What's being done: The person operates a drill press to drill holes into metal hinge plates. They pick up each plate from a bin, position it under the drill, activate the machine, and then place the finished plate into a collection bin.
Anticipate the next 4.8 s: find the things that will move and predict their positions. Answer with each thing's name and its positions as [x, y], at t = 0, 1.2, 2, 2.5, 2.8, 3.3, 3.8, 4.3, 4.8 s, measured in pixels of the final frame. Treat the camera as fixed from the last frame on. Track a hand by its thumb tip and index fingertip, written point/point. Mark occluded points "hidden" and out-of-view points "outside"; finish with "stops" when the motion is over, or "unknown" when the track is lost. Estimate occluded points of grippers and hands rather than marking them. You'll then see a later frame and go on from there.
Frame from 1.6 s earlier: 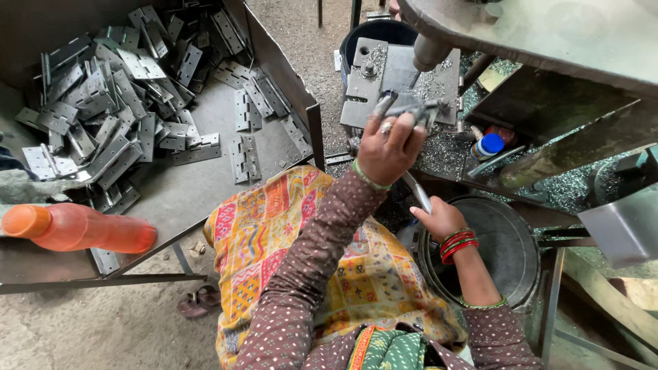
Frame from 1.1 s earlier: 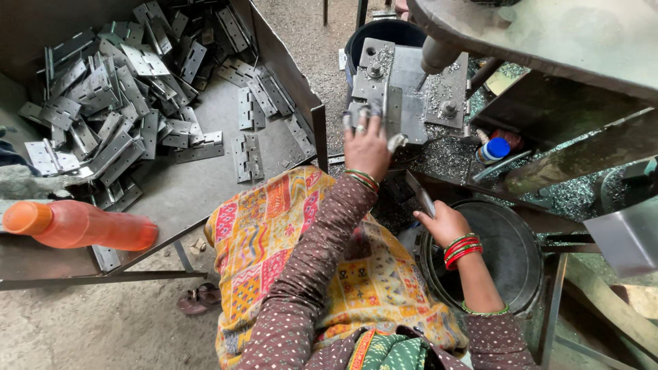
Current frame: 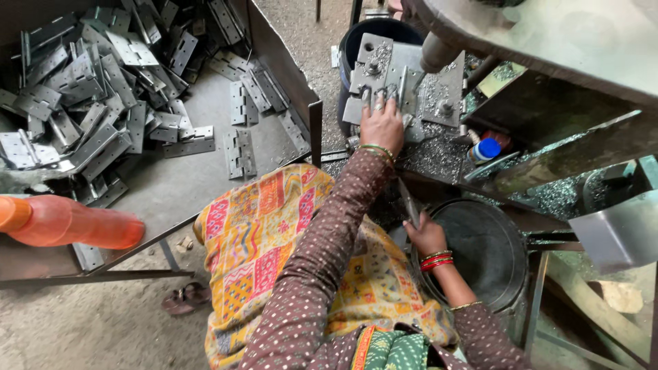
steel hinge plate: [403, 90] [410, 63] [410, 63] [410, 63] [410, 63] [410, 63] [407, 54] hidden hidden
steel hinge plate: [240, 153] [240, 153] [252, 160] [260, 164] [343, 126] [398, 107] [400, 100] [401, 90] [400, 90]
metal drill press lever: [409, 203] [422, 201] [492, 198] [457, 188] [427, 187] [413, 188] [408, 198] stops
left hand: [396, 118]/[394, 111] [397, 119]/[399, 107] [274, 134]/[267, 133] [267, 147]/[273, 145] [344, 142]/[355, 129] [386, 133]/[387, 125] [393, 128]/[388, 122] [394, 112]/[389, 108] [390, 119]/[387, 118]
right hand: [403, 217]/[419, 217] [411, 215]/[424, 212] [481, 213]/[498, 220] [446, 202]/[463, 211] [421, 203]/[438, 208] [406, 205]/[424, 206] [401, 211]/[418, 210] [403, 209]/[420, 210] [397, 211]/[412, 210]

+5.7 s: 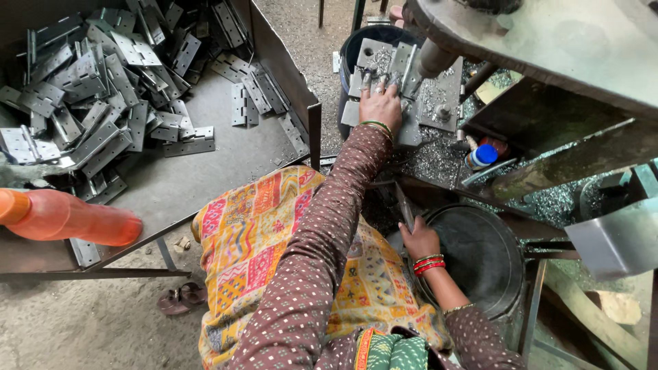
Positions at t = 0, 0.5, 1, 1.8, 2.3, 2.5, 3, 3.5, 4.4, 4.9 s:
steel hinge plate: [407, 70] [397, 132] [401, 113] [388, 118] [400, 107] [400, 111] [403, 105] [403, 96] [409, 70] [403, 77]
metal drill press lever: [405, 209] [408, 192] [405, 195] [412, 200] [411, 208] [414, 198] [415, 201] [415, 199] [411, 207] [437, 212]
left hand: [392, 105]/[391, 105] [390, 161]/[389, 148] [406, 100]/[399, 100] [393, 143]/[380, 131] [396, 134]/[390, 129] [395, 132]/[391, 125] [395, 131]/[394, 123] [397, 128]/[396, 123] [397, 118]/[396, 113] [308, 173]/[301, 151]
right hand: [394, 220]/[412, 222] [401, 210]/[420, 213] [400, 211]/[417, 216] [405, 215]/[422, 219] [402, 224]/[415, 222] [408, 216]/[426, 217] [407, 216]/[425, 216] [409, 217]/[426, 217] [403, 221]/[418, 221] [443, 308]/[416, 275]

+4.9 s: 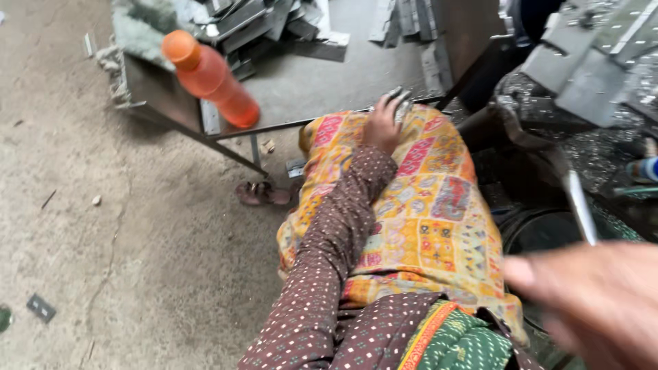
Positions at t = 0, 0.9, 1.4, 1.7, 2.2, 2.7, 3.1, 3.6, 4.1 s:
steel hinge plate: [629, 31] [629, 31] [629, 31] [629, 31] [629, 31] [629, 31] [629, 31] [629, 31] [645, 11]
steel hinge plate: [386, 23] [386, 23] [386, 23] [398, 16] [385, 105] [389, 89] [544, 66] [585, 82] [586, 78]
metal drill press lever: [581, 211] [606, 235] [612, 241] [618, 287] [618, 263] [582, 220] [520, 191] [494, 179] [482, 187]
left hand: [401, 117]/[404, 91] [429, 122]/[423, 108] [415, 113]/[406, 81] [407, 62]/[413, 16] [391, 100]/[390, 77] [383, 88]/[391, 81] [422, 107]/[437, 96] [500, 112]/[507, 98] [499, 111]/[502, 103]
right hand: [531, 305]/[519, 263] outside/[463, 347] [580, 254]/[611, 217] [597, 300]/[629, 279] [613, 272]/[639, 248] [576, 231]/[589, 210] [507, 205]/[522, 191] [483, 192]/[506, 182] [468, 202]/[488, 205]

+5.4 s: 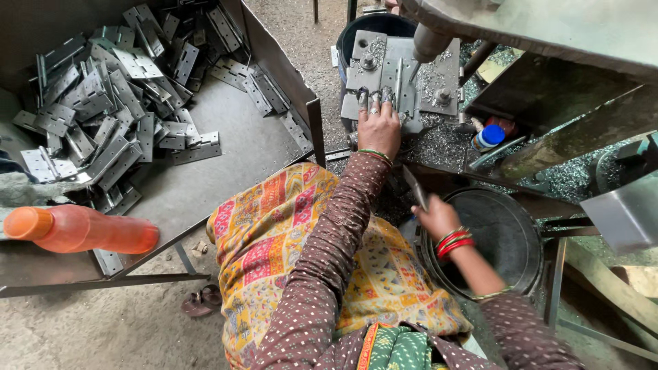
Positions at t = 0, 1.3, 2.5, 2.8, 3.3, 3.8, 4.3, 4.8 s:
steel hinge plate: [398, 85] [402, 60] [368, 101] [396, 102] [398, 100] [400, 97] [400, 83] [404, 71]
left hand: [391, 118]/[389, 113] [390, 97]/[389, 96] [379, 127]/[354, 113] [404, 127]/[387, 120] [404, 124]/[391, 114] [392, 123]/[390, 116] [393, 117]/[391, 112] [399, 113]/[398, 112]

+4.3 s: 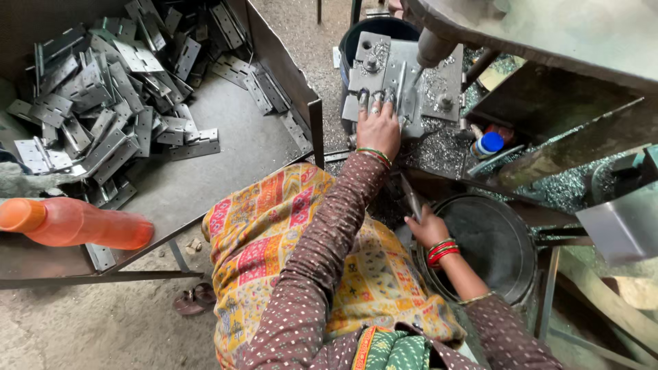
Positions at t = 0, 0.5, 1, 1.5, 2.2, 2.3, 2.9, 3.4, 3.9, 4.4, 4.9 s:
steel hinge plate: [401, 87] [405, 75] [408, 61] [409, 62] [409, 62] [409, 62] [409, 62] [409, 62] [409, 62] [400, 59] hidden
steel hinge plate: [233, 71] [233, 71] [233, 71] [233, 71] [236, 93] [236, 96] [253, 110] [242, 132] [374, 115] [398, 106] [385, 74]
steel hinge plate: [262, 92] [262, 92] [262, 92] [262, 92] [278, 109] [271, 125] [269, 150] stops
steel hinge plate: [275, 89] [275, 89] [275, 89] [275, 89] [284, 99] [275, 110] [263, 131] stops
metal drill press lever: [411, 199] [412, 199] [416, 201] [468, 198] [537, 248] [532, 247] [561, 263] [477, 222] [418, 197] [410, 196] [411, 199]
left hand: [392, 121]/[390, 115] [399, 117]/[397, 115] [404, 111]/[403, 109] [307, 145]/[287, 127] [299, 133]/[290, 101] [283, 149]/[280, 125] [265, 128]/[255, 120] [251, 134]/[228, 127] [386, 156]/[383, 147] [386, 147]/[384, 138] [361, 120]/[364, 110]
right hand: [403, 216]/[418, 213] [405, 218]/[421, 216] [408, 218]/[420, 216] [460, 214]/[475, 220] [523, 266]/[537, 270] [518, 265]/[532, 270] [552, 285]/[563, 289] [470, 238]/[482, 238] [412, 213]/[429, 214] [405, 213]/[422, 212] [408, 218]/[424, 218]

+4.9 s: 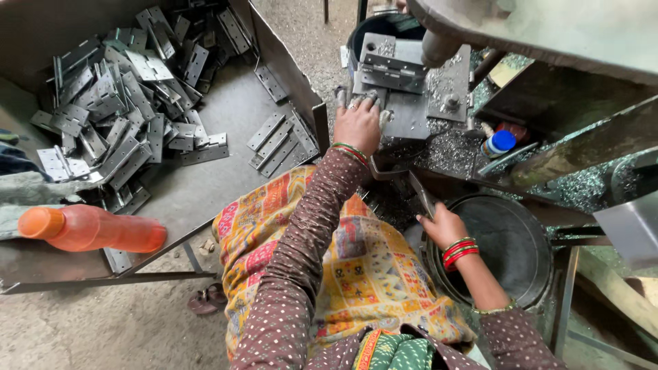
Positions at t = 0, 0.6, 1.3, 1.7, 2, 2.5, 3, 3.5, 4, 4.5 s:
steel hinge plate: [392, 74] [398, 85] [410, 91] [412, 87] [416, 71] [417, 63] [408, 107] [412, 93] [399, 108] [415, 105]
metal drill press lever: [423, 197] [426, 187] [432, 187] [427, 201] [426, 198] [424, 201] [429, 188] [427, 188] [427, 190] [434, 190]
left hand: [371, 119]/[373, 109] [391, 98]/[372, 93] [408, 119]/[401, 123] [409, 117]/[403, 118] [411, 108]/[409, 112] [405, 97]/[403, 104] [402, 150]/[398, 150] [423, 116]/[418, 111] [407, 131]/[387, 118] [412, 134]/[407, 124]
right hand: [420, 217]/[436, 217] [423, 205]/[440, 204] [428, 204]/[448, 207] [419, 219]/[436, 215] [423, 218]/[441, 220] [421, 220]/[438, 222] [424, 206]/[443, 207] [422, 203]/[441, 205] [422, 207]/[441, 208] [430, 208]/[448, 206]

